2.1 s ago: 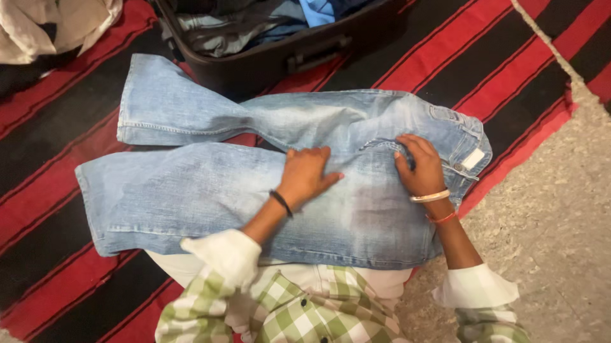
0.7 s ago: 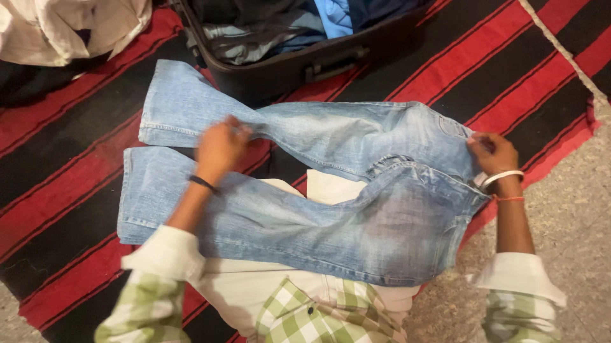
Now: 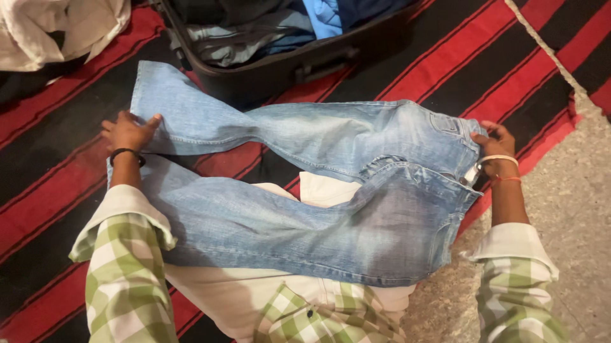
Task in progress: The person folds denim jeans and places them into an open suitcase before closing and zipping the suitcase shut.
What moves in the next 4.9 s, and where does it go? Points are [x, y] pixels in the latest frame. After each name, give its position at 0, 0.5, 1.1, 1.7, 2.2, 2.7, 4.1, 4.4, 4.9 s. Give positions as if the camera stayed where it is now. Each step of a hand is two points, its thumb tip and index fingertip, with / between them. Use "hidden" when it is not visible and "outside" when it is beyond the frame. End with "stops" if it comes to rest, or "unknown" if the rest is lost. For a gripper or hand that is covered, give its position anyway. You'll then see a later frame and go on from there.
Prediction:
light blue denim jeans: [329, 210] [320, 181] [309, 182] [305, 186] [294, 180] [298, 180] [334, 167] [314, 172] [301, 176]
left hand: [160, 123]/[129, 119] [111, 112]/[107, 129] [117, 131]/[109, 121] [155, 113]/[162, 102] [124, 120]/[132, 114] [108, 79]/[113, 69] unknown
right hand: [471, 133]/[482, 122] [516, 110]/[537, 101] [468, 114]/[471, 108] [413, 95]/[417, 89] [432, 82]/[436, 81] [426, 58]/[428, 56] [449, 42]/[442, 34] [449, 84]/[443, 74] [462, 172]/[445, 152]

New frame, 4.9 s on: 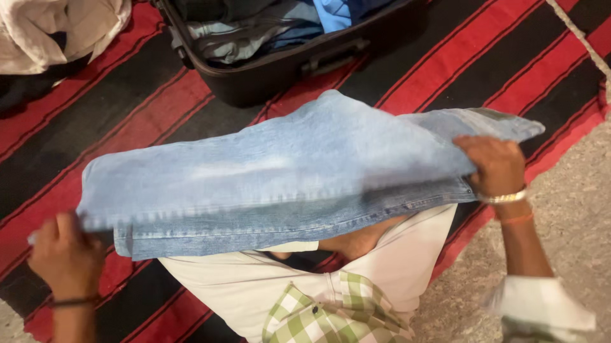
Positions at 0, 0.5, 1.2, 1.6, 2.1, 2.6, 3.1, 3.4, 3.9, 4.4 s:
light blue denim jeans: [305, 171] [300, 190] [307, 184] [301, 188] [293, 195] [291, 173] stops
left hand: [85, 233]/[81, 233] [84, 279]/[77, 264] [163, 258]/[138, 245] [136, 233]/[120, 225] [49, 260]/[45, 257] [45, 235]/[40, 225] [79, 265]/[71, 239] [76, 247]/[83, 239] [67, 235]/[57, 233] [92, 237]/[97, 247]
right hand: [473, 164]/[455, 143] [471, 207]/[449, 176] [454, 202]/[440, 170] [453, 199]/[443, 168] [461, 201]/[446, 167] [446, 189]/[430, 158] [455, 184]/[456, 151] [460, 180]/[461, 152] [460, 178]/[462, 163] [447, 199]/[457, 168]

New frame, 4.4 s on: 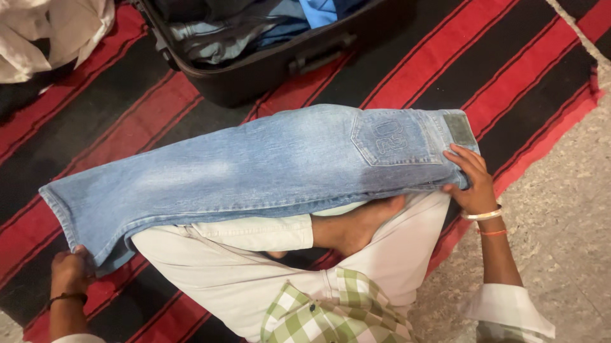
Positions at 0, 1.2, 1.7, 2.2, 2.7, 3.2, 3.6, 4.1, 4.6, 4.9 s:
light blue denim jeans: [282, 167] [260, 126] [283, 133] [276, 127] [288, 120] [294, 121] [308, 115] [308, 115] [294, 116] [286, 123]
left hand: [84, 240]/[91, 250] [3, 188]/outside [77, 204]/[79, 200] [90, 189]/[64, 182] [95, 184]/[93, 175] [102, 174]/[101, 158] [182, 174]/[180, 137] [133, 142]/[128, 125] [107, 147]/[113, 140] [110, 148]/[112, 140]
right hand: [438, 186]/[446, 154] [494, 79]/[499, 75] [450, 132]/[448, 117] [474, 130]/[471, 104] [214, 137]/[207, 117] [189, 162]/[179, 145] [208, 107]/[198, 115] [186, 109]/[189, 83] [171, 146]/[159, 127] [120, 185]/[103, 155]

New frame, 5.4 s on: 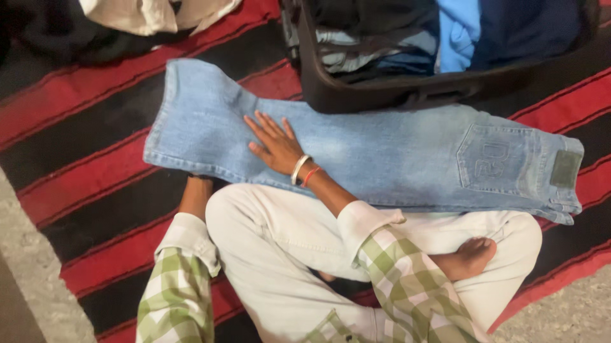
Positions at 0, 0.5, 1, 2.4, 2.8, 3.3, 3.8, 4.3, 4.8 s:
light blue denim jeans: [368, 154] [368, 150] [372, 153] [421, 154] [423, 150] [426, 160] [398, 170] [403, 168] [439, 171]
left hand: [208, 117]/[204, 105] [214, 121]/[203, 104] [222, 119]/[203, 92] [297, 145]/[276, 124] [288, 141]/[270, 136] [300, 130]/[284, 130] [296, 180]/[283, 173] [328, 220]/[293, 175] [427, 254]/[429, 212]
right hand: [250, 144]/[248, 117] [244, 143]/[238, 116] [247, 125]/[247, 98] [346, 130]/[358, 127] [352, 132]/[369, 122] [340, 142]/[345, 117] [319, 158]/[328, 127] [330, 157]/[331, 134] [439, 156]/[413, 153]

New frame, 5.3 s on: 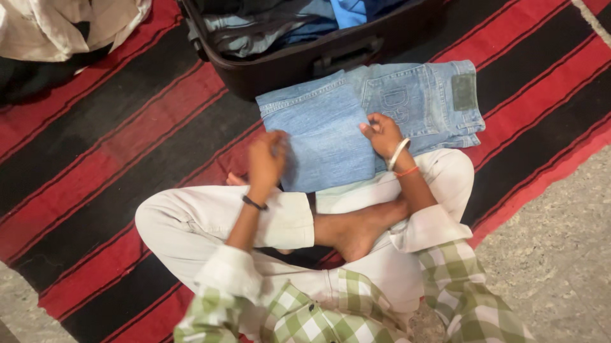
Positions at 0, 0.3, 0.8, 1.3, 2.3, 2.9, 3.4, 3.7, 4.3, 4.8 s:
left hand: [282, 142]/[284, 136] [256, 115]/[256, 103] [264, 118]/[259, 107] [262, 114]/[257, 111] [258, 106]/[257, 105] [260, 116]/[257, 108] [247, 103]/[253, 93] [251, 107]/[262, 91] [268, 111]/[268, 120] [281, 122]/[273, 109]
right hand: [357, 126]/[360, 121] [327, 169]/[322, 158] [296, 194]/[286, 186] [297, 202]/[291, 197] [295, 208]/[297, 207] [351, 128]/[359, 112] [360, 139]/[360, 123] [360, 138]/[360, 122] [357, 133]/[359, 118] [352, 130]/[354, 123]

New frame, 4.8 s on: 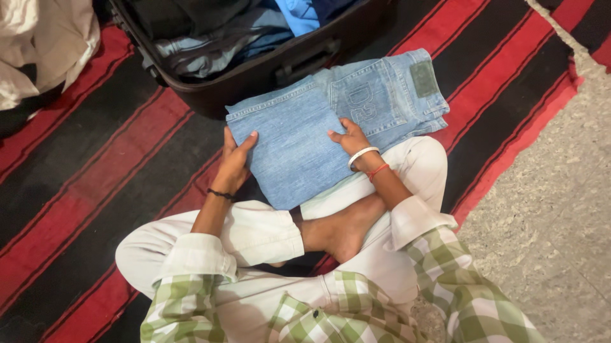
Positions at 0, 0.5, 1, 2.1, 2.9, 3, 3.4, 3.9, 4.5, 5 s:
light blue denim jeans: [332, 122] [329, 120] [329, 120] [328, 118] [313, 136] [312, 136] [308, 134] stops
left hand: [255, 134]/[245, 121] [248, 130]/[255, 133] [243, 127]/[243, 131] [272, 163]/[258, 142] [310, 178]/[293, 143] [318, 181]/[307, 151] [247, 151]/[253, 142] [242, 151]/[252, 138] [235, 150]/[257, 141] [253, 149]/[258, 138]
right hand: [328, 132]/[329, 124] [326, 130]/[329, 122] [324, 131]/[334, 120] [323, 127]/[334, 115] [291, 157]/[293, 136] [293, 157]/[293, 137] [285, 154]/[281, 138] [277, 151]/[271, 138] [298, 134]/[306, 118] [299, 137]/[303, 131]

